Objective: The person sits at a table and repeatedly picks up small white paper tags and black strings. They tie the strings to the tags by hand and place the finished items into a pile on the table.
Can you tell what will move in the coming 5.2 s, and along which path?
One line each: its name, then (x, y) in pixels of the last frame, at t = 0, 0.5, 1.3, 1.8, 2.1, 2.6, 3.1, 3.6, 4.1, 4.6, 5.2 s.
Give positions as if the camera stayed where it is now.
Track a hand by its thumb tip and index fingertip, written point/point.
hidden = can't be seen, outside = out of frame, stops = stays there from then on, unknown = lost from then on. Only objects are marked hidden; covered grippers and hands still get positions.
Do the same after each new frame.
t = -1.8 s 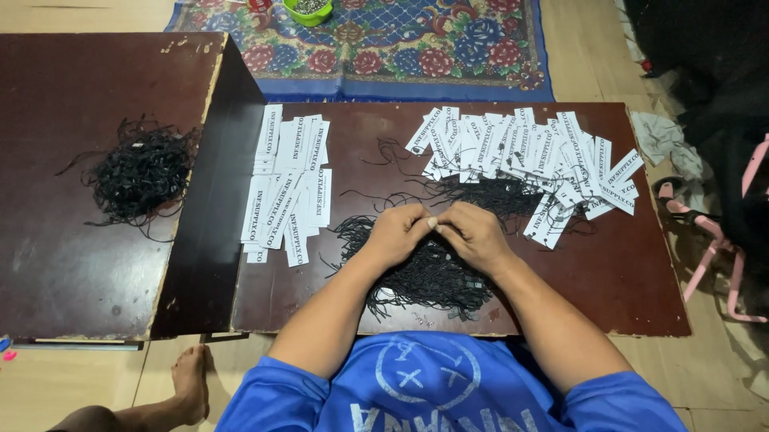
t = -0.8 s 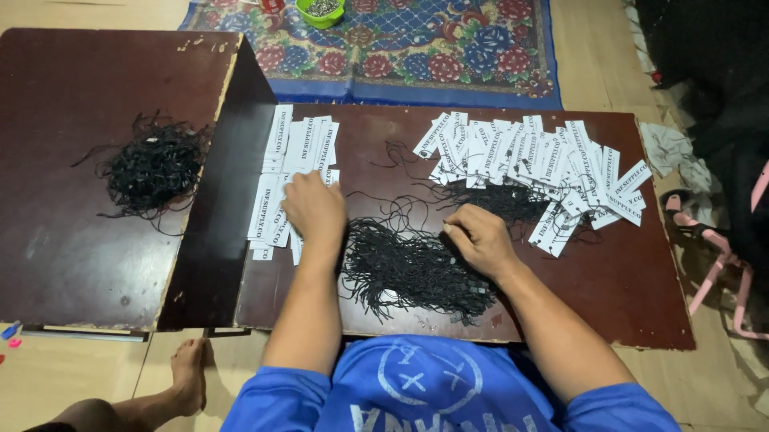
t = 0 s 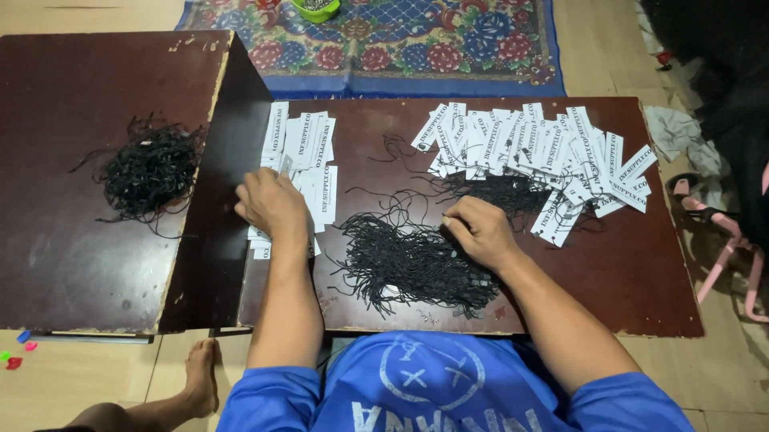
white printed paper tag: (286, 170) (386, 184) (442, 212) (441, 215) (437, 220) (437, 221) (438, 219) (438, 218) (439, 218) (440, 219) (435, 240)
left hand: (281, 179)/(274, 180) (385, 195)/(380, 165) (434, 218)/(449, 194) (441, 222)/(449, 200) (439, 213)/(450, 200) (442, 218)/(449, 201) (442, 218)/(449, 200) (442, 219)/(448, 202) (442, 219)/(448, 201) (443, 220)/(448, 202) (445, 217)/(453, 209)
right hand: (444, 218)/(444, 220) (444, 215)/(445, 220) (455, 203)/(453, 209) (453, 207)/(453, 212) (452, 208)/(452, 213) (452, 209)/(451, 213) (451, 209)/(452, 215) stops

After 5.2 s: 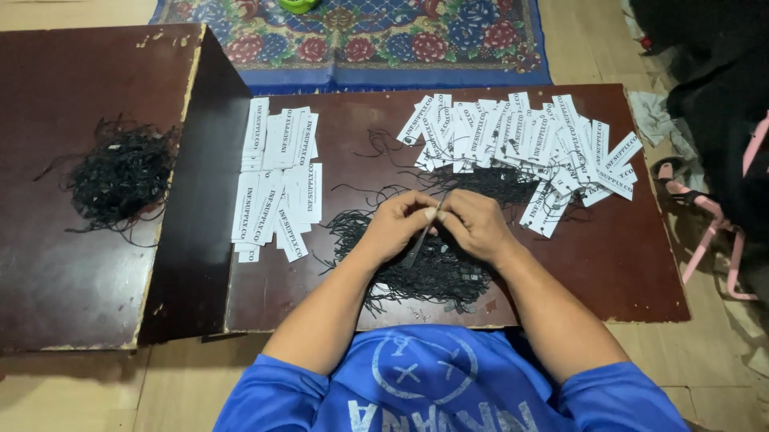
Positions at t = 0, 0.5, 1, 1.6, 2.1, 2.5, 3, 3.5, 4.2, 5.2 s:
white printed paper tag: (424, 236) (425, 236) (419, 242) (428, 206) (461, 165) (466, 159) (509, 135) (485, 132) stops
thin black string: (437, 214) (435, 209) (432, 213) (423, 200) (430, 193) (443, 196) (494, 186) (486, 179) hidden hidden
left hand: (434, 212)/(441, 204) (433, 209)/(439, 208) (428, 208)/(428, 212) (398, 187)/(401, 189) (401, 183)/(402, 186) (420, 205)/(410, 203) (404, 189)/(405, 191) (400, 186)/(402, 181) (416, 201)/(415, 193) (433, 221)/(434, 206)
right hand: (440, 210)/(443, 219) (440, 206)/(442, 212) (435, 212)/(435, 212) (451, 206)/(450, 205) (461, 189)/(459, 194) (474, 182)/(471, 188) (515, 164)/(514, 162) (547, 152)/(550, 145) (445, 218)/(452, 214) (443, 207)/(451, 208)

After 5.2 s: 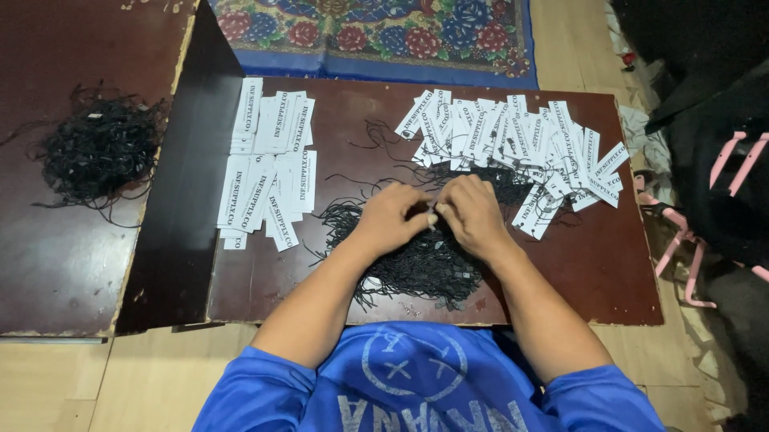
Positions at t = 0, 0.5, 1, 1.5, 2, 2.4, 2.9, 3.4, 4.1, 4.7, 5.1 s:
white printed paper tag: (254, 200) (254, 200) (254, 200) (254, 200) (254, 200) (254, 200) (254, 200) (254, 200) (244, 192) (235, 185) (376, 184)
thin black string: (433, 208) (429, 187) (437, 214) (423, 189) (420, 191) (426, 200) (422, 199) (419, 206) (421, 200) (418, 204) (425, 198)
left hand: (430, 217)/(431, 202) (399, 176)/(394, 180) (439, 213)/(432, 214) (413, 188)/(408, 191) (413, 191)/(407, 195) (422, 198)/(420, 203) (417, 197)/(413, 196) (417, 201)/(412, 208) (304, 166)/(301, 166) (256, 174)/(242, 175) (381, 177)/(384, 160)
right hand: (439, 204)/(446, 206) (461, 194)/(468, 195) (425, 226)/(415, 206) (449, 215)/(443, 189) (459, 278)/(436, 221) (428, 196)/(424, 176) (432, 200)/(429, 200) (418, 211)/(415, 195) (427, 200)/(426, 204) (422, 206)/(422, 207) (431, 196)/(427, 201)

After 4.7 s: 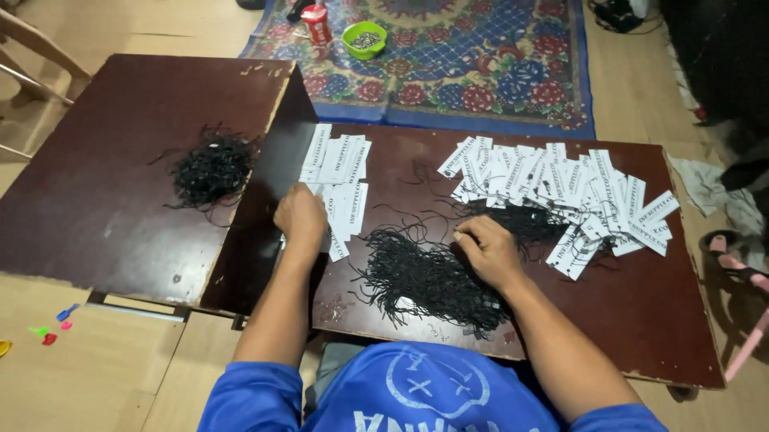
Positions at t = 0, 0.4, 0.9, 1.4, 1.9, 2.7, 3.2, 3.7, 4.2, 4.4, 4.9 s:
white printed paper tag: (300, 204) (416, 207) (443, 224) (448, 232) (448, 241) (448, 243) (438, 245) (438, 249) (436, 247) (438, 250) (443, 256)
thin black string: (454, 233) (461, 227) (471, 222) (464, 227) (465, 228) (464, 229) (461, 227) stops
left hand: (317, 198)/(306, 198) (421, 204)/(426, 191) (444, 219)/(452, 205) (452, 224)/(459, 208) (460, 235)/(462, 220) (457, 235)/(463, 223) (452, 224)/(461, 227) (455, 227)/(459, 225) (456, 227)/(456, 229) stops
right hand: (458, 234)/(458, 236) (466, 226)/(462, 230) (476, 221)/(473, 224) (466, 223)/(465, 227) (467, 225)/(467, 228) (467, 225)/(469, 227) (463, 228)/(465, 230) stops

